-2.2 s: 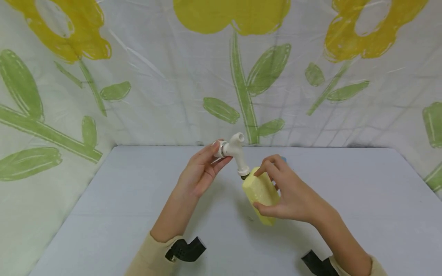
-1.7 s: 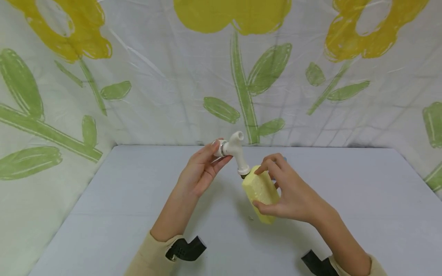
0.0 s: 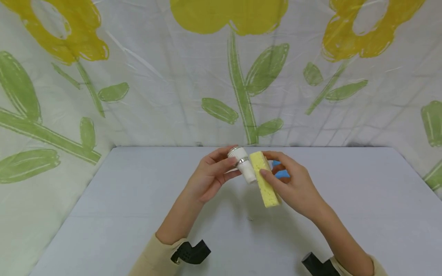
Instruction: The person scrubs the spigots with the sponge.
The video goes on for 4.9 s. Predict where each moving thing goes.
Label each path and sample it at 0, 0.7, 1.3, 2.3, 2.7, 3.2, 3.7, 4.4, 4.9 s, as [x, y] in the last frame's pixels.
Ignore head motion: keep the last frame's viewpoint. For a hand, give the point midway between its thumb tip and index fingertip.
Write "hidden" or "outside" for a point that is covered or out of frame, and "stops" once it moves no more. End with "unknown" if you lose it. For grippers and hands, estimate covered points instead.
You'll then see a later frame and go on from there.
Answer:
white plastic spigot: [244, 165] [250, 172] [251, 176] [248, 174] [250, 176] [252, 178] [254, 178] stops
yellow sponge: [265, 179] [265, 177] [265, 173] [265, 168] [268, 169] [270, 170] [272, 167] [273, 163] [275, 162]
left hand: [233, 156] [241, 161] [245, 162] [247, 161] [249, 166] [251, 168] [253, 169] [248, 166] [247, 166]
right hand: [258, 163] [259, 161] [261, 158] [263, 157] [262, 157] [265, 157] [270, 152] [275, 150] [277, 149]

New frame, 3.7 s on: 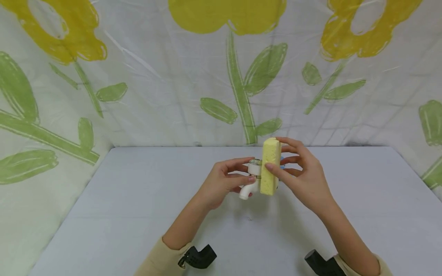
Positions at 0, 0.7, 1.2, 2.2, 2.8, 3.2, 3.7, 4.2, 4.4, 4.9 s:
yellow sponge: [271, 166] [272, 163] [274, 161] [278, 158] [278, 160] [279, 163] [280, 166] [282, 167] [283, 168] [283, 171]
right hand: [269, 152] [274, 150] [276, 149] [280, 144] [276, 146] [275, 151] [276, 145] [277, 145] [276, 146] [273, 149]

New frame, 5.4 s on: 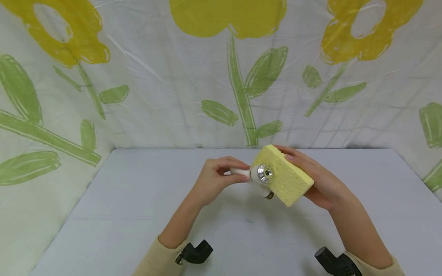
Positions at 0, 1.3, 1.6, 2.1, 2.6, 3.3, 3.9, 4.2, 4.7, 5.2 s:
white plastic spigot: [258, 178] [250, 183] [248, 182] [248, 182] [243, 176] [243, 169] [245, 173] [244, 171] [248, 173] [248, 176]
yellow sponge: [284, 176] [283, 188] [284, 184] [283, 182] [279, 173] [277, 171] [278, 169] [275, 169] [280, 170] [283, 170]
left hand: [246, 175] [245, 175] [244, 174] [244, 175] [239, 166] [230, 160] [237, 163] [234, 162] [242, 163] [241, 169]
right hand: [275, 153] [268, 175] [268, 174] [265, 180] [265, 183] [275, 163] [269, 163] [271, 173] [278, 162] [278, 161]

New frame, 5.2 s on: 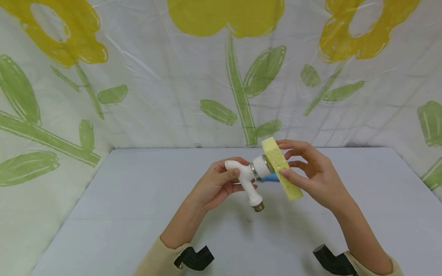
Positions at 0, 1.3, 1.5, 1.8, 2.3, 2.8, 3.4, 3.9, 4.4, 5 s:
white plastic spigot: [247, 175] [243, 169] [242, 168] [240, 167] [231, 168] [224, 167] [222, 164] [221, 164] [221, 164] [222, 169]
yellow sponge: [282, 169] [286, 166] [288, 167] [295, 167] [310, 169] [318, 171] [323, 169] [326, 167] [324, 166] [317, 170]
left hand: [240, 168] [234, 160] [234, 162] [233, 165] [228, 166] [226, 160] [221, 158] [221, 159] [222, 159] [223, 164]
right hand: [277, 160] [280, 156] [284, 156] [291, 156] [305, 160] [313, 161] [318, 160] [321, 158] [319, 156] [312, 162]

